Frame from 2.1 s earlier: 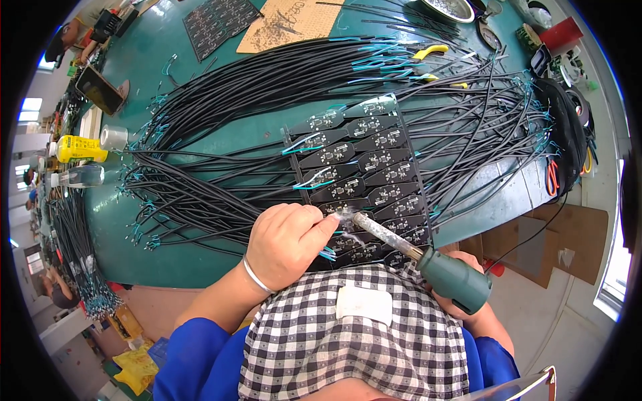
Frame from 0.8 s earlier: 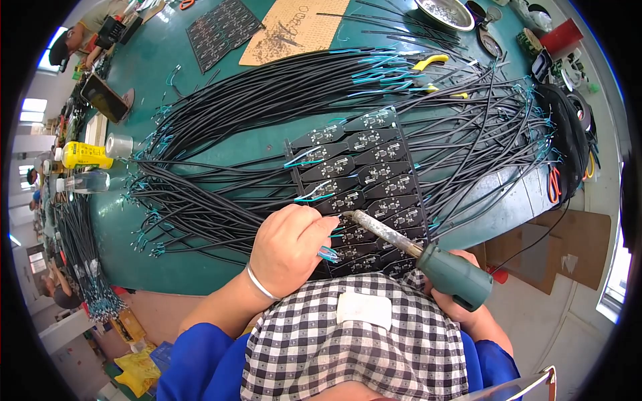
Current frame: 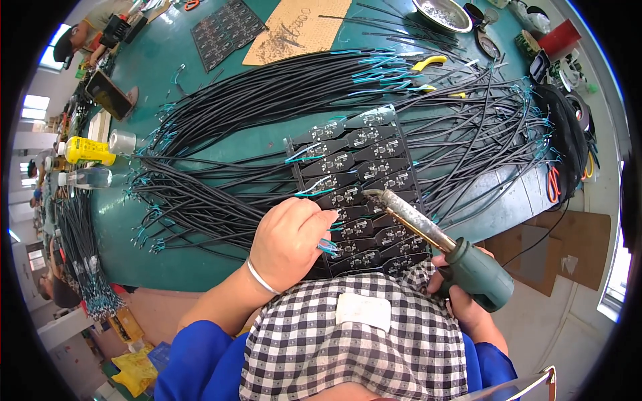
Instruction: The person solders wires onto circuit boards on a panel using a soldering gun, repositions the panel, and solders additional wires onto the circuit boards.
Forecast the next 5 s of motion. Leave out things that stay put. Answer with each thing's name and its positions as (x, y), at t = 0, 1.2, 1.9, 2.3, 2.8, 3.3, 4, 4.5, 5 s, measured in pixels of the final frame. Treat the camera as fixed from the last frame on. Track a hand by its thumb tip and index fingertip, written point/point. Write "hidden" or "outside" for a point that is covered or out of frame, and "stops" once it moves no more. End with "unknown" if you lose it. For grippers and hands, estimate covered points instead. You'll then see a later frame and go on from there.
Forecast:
green soldering gun: (471, 269) (452, 280) (461, 279) (458, 283) (449, 278) (480, 253) (484, 232) (461, 231) (467, 267)
black circuit board panel: (359, 189) (359, 189) (359, 189) (359, 189) (359, 189) (359, 189) (359, 189) (362, 183) (365, 173)
bunch of black cables with blue tips: (209, 203) (214, 209) (213, 206) (220, 206) (220, 204) (220, 204) (192, 208) (216, 207) (220, 204)
left hand: (319, 232)/(330, 217) (327, 244)/(339, 232) (331, 249)/(342, 239) (336, 249)/(345, 239) (334, 247)/(345, 234) (330, 244)/(344, 233) (208, 245)/(210, 256) (329, 235)/(338, 227) (333, 240)/(345, 230)
right hand: (449, 280)/(439, 264) (428, 296)/(430, 280) (439, 295)/(446, 269) (435, 298)/(437, 280) (434, 289)/(441, 264) (465, 278)/(452, 239) (467, 257)/(467, 212) (451, 262)/(436, 208) (446, 282)/(460, 243)

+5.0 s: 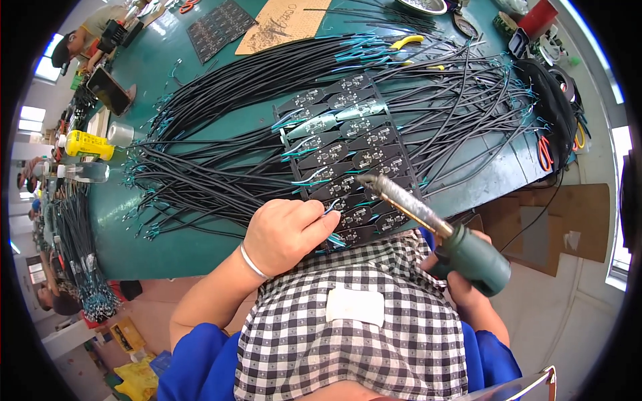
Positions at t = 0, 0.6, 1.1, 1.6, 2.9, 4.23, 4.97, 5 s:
green soldering gun: (467, 254) (443, 267) (445, 267) (459, 262) (448, 274) (450, 193) (444, 271) (444, 271)
bunch of black cables with blue tips: (204, 189) (204, 187) (205, 187) (201, 190) (217, 192) stops
left hand: (319, 229)/(331, 217) (321, 227)/(332, 215) (319, 226)/(331, 214) (308, 230)/(330, 218) (331, 236)/(347, 226) (339, 241)/(345, 231) (341, 234)/(338, 229) (340, 232)/(337, 227)
right hand: (444, 271)/(457, 227) (423, 278)/(436, 253) (428, 276)/(429, 261) (437, 274)/(438, 257) (429, 289)/(432, 267) (437, 221)/(426, 167) (427, 281)/(440, 253) (426, 280)/(440, 251)

